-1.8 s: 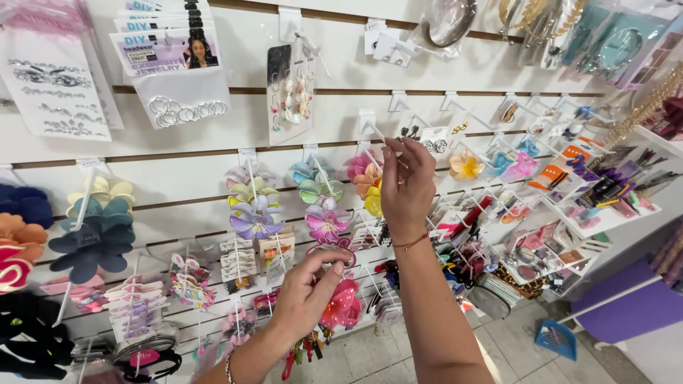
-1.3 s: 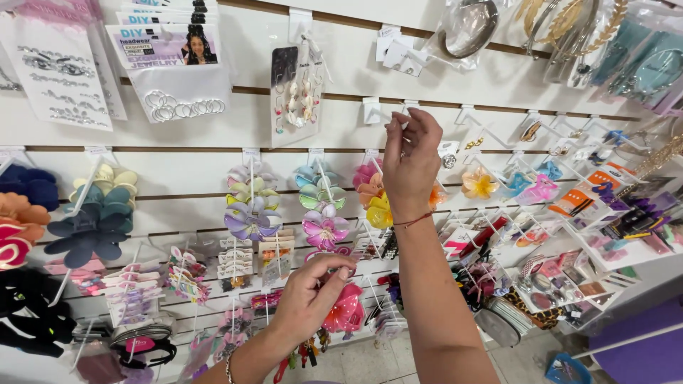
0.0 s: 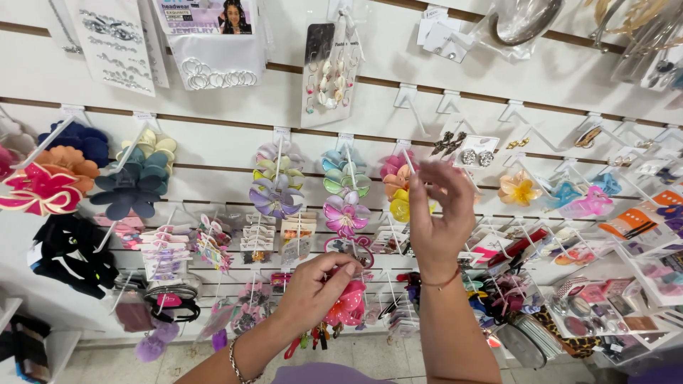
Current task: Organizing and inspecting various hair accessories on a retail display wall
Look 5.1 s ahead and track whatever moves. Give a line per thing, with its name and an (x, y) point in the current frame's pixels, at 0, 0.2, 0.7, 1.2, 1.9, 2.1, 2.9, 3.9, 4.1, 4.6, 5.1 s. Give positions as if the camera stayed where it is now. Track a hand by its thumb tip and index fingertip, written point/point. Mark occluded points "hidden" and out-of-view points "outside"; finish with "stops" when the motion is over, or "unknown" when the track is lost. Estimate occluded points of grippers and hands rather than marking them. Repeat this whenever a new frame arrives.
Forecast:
red flower hair clip: (349, 304) (345, 310) (344, 308) (331, 304) (283, 308) (275, 303) (242, 300) (242, 239) (241, 234) (243, 234) (250, 239)
small white price sticker: hidden hidden hidden (339, 265) (290, 271) (283, 268) (254, 264) (242, 202) (239, 196) (245, 196) (246, 203)
left hand: (350, 268)/(362, 266) (355, 273)/(361, 269) (348, 276)/(355, 271) (334, 269)/(340, 272) (285, 274)/(289, 282) (279, 270)/(283, 278) (249, 270)/(257, 270) (235, 202)/(249, 201) (234, 195)/(248, 196) (238, 195)/(251, 200) (245, 205)/(257, 209)
right hand: (416, 181)/(436, 163) (370, 258)/(384, 250) (360, 271)/(356, 270) (345, 259)/(346, 249) (293, 148)/(291, 144) (289, 148)/(286, 144) (292, 146)/(288, 143) (294, 142)/(292, 135) (295, 142)/(292, 136) (298, 143)/(294, 138) (280, 141)/(276, 135)

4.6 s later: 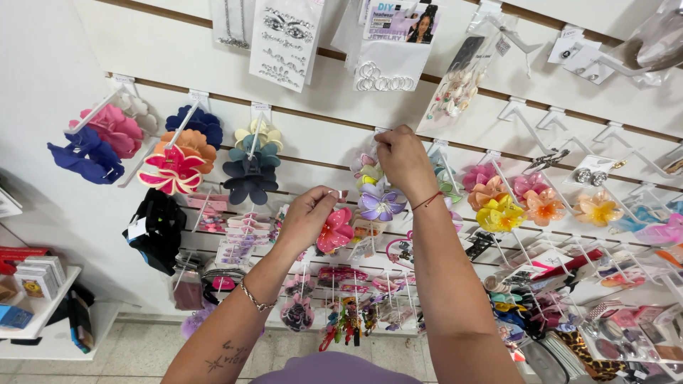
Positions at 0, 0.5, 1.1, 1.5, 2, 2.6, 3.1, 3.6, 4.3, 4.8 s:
red flower hair clip: (335, 230) (334, 235) (309, 245) (331, 255) (367, 268) (354, 262) (351, 265) (352, 272) (361, 265) (368, 280)
pink and lilac flower hair clip: (455, 220) (455, 220) (455, 220) (455, 220) (455, 220) (403, 217) (388, 214) (390, 214) (399, 208) (396, 224)
hook with purple and yellow flower clips: (377, 181) (360, 180) (322, 177) (321, 168) stops
hook with blue and green flower clips: (445, 175) (445, 175) (445, 175) (445, 175) (430, 176) (392, 173) (372, 170) (381, 169) stops
small white price sticker: (339, 194) (333, 200) (335, 216) (336, 224) (381, 237) (366, 232) (361, 234) (363, 240) (368, 233) (375, 250)
left hand: (334, 193)/(343, 198) (333, 202)/(341, 207) (305, 212)/(312, 218) (336, 225)/(339, 234) (377, 240)/(379, 248) (362, 235)/(364, 240) (359, 237)/(360, 243) (357, 240)/(361, 242) (366, 235)/(373, 233) (371, 253)/(378, 249)
right hand: (383, 146)/(376, 141) (365, 142)/(359, 136) (325, 135)/(322, 131) (340, 147)/(337, 138) (435, 158)/(434, 151) (398, 149)/(395, 143) (376, 143)/(375, 138) (390, 207)/(391, 195) (392, 198)/(389, 192) (398, 223)/(394, 217)

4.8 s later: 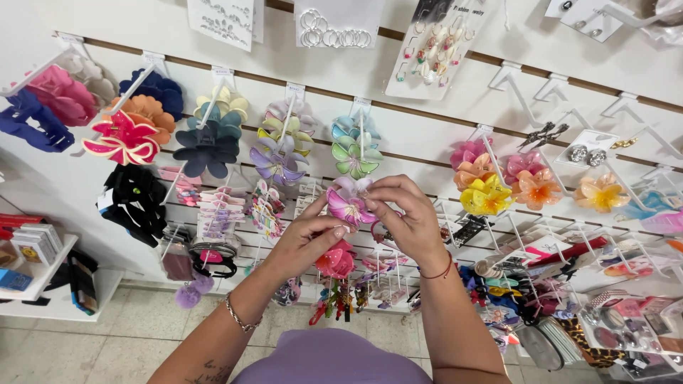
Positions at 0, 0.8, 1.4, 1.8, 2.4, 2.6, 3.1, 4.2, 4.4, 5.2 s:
red flower hair clip: (336, 259) (373, 260) (381, 258) (377, 258) (377, 260) (379, 260) (377, 252) (376, 285) (373, 282) (395, 290)
pink and lilac flower hair clip: (351, 202) (385, 218) (394, 215) (390, 214) (393, 216) (396, 218) (389, 208) (408, 212) (407, 211) (396, 210)
small white price sticker: (346, 229) (382, 244) (391, 241) hidden hidden hidden hidden (396, 240) (396, 237) (409, 251)
left hand: (341, 232)/(350, 228) (377, 241)/(382, 236) (385, 240)/(389, 234) (380, 238)/(386, 233) (384, 238)/(386, 235) (385, 240)/(387, 236) (380, 228)/(377, 225) (395, 240)/(393, 249) (395, 232)/(396, 243) (406, 256)/(414, 254)
right hand: (369, 201)/(365, 195) (430, 232)/(435, 211) (443, 220)/(440, 213) (436, 225)/(437, 220) (423, 228)/(426, 221) (423, 225)/(424, 219) (415, 233)/(416, 227) (424, 230)/(424, 237) (422, 231)/(422, 236) (417, 232)/(415, 234)

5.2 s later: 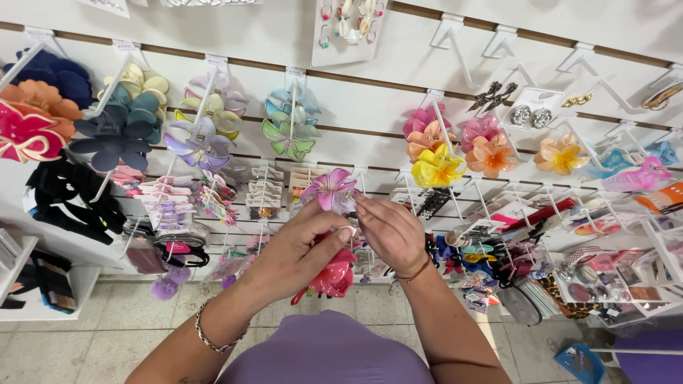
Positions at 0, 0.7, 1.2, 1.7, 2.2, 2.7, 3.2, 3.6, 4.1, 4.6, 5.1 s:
red flower hair clip: (334, 274) (324, 269) (310, 282) (323, 263) (334, 248) (329, 240) (329, 247) (330, 244) (324, 244) (320, 245) (325, 250)
pink and lilac flower hair clip: (331, 190) (343, 202) (359, 202) (348, 192) (361, 203) (357, 206) (359, 204) (360, 204) (354, 225) (352, 234) (360, 243)
small white price sticker: (348, 231) (342, 226) (333, 238) (340, 228) (346, 220) (336, 206) (331, 211) (333, 210) (332, 206) (333, 206) (340, 212)
left hand: (343, 237)/(354, 234) (338, 229)/(348, 234) (332, 241)/(343, 247) (355, 253)/(358, 247) (343, 222)/(351, 223) (335, 208)/(345, 208) (333, 214)/(345, 215) (337, 211)/(349, 211) (337, 209)/(346, 210) (336, 208)/(343, 213) (340, 214)/(348, 216)
right hand: (357, 211)/(354, 213) (350, 228)/(351, 225) (357, 219)/(383, 194) (353, 214)/(376, 181) (353, 217)/(373, 192) (352, 216)/(368, 212) (350, 215)/(360, 207) (349, 221)/(357, 215) (353, 227)/(356, 227) (360, 217)/(360, 217) (353, 227)/(352, 225)

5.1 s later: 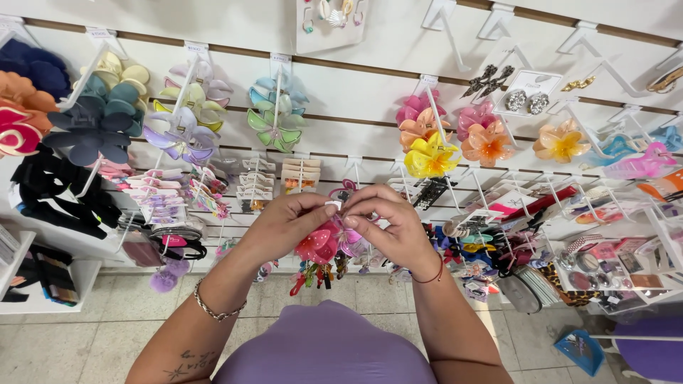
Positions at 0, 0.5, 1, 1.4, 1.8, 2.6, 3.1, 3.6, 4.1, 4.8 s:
red flower hair clip: (318, 243) (316, 243) (318, 245) (318, 241) (311, 254) (309, 253) (303, 258) (301, 261) (305, 265) (306, 257)
pink and lilac flower hair clip: (353, 237) (344, 224) (344, 221) (344, 217) (346, 218) (347, 231) (342, 245) (338, 245) (343, 248) (343, 239)
small white price sticker: (333, 205) (329, 196) (324, 190) (324, 187) (335, 209) (333, 214) (331, 219) (332, 228) (336, 231) (331, 219)
left hand: (333, 207)/(342, 208) (328, 201)/(341, 207) (321, 194)/(336, 198) (322, 192)/(336, 198) (336, 202)/(349, 213) (329, 214)/(341, 216) (327, 219)/(338, 224) (329, 228)/(339, 236) (331, 230)/(342, 234) (326, 221)/(340, 220)
right hand: (346, 220)/(345, 218) (345, 208)/(345, 203) (345, 202)/(344, 198) (352, 197)/(348, 194) (354, 192)/(352, 192) (354, 205)/(352, 201) (359, 224)/(350, 226) (362, 235)/(355, 230) (354, 225)/(353, 216) (356, 226)/(347, 216)

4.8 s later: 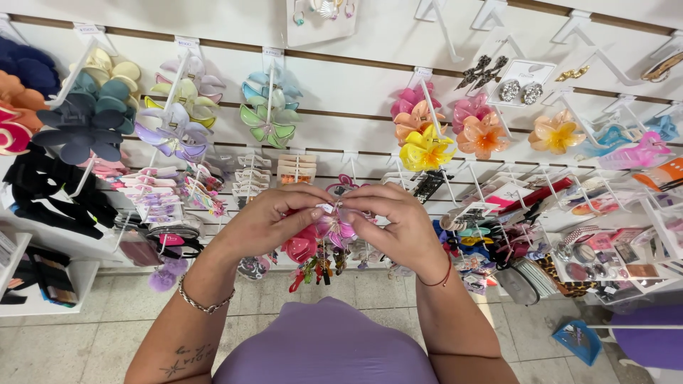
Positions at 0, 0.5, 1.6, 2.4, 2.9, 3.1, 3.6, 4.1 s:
red flower hair clip: (300, 245) (306, 242) (302, 238) (256, 213) (243, 182) (244, 175) (249, 172) (253, 181)
pink and lilac flower hair clip: (336, 227) (334, 225) (334, 213) (286, 179) (278, 154) (279, 152) (284, 149) (276, 140)
small white price sticker: (324, 208) (328, 203) (323, 199) (267, 161) (248, 124) (247, 118) (250, 115) (250, 123)
left hand: (319, 209)/(333, 209) (322, 208)/(332, 207) (315, 204)/(329, 198) (265, 171)/(276, 161) (247, 132)/(260, 129) (247, 128)/(258, 124) (251, 129)/(264, 128) (246, 133)/(255, 122)
right hand: (349, 214)/(340, 204) (337, 210)/(335, 204) (342, 201)/(341, 194) (283, 151)/(281, 144) (274, 124)/(273, 112) (274, 120)/(269, 109) (273, 120)/(267, 103) (273, 110)/(267, 97)

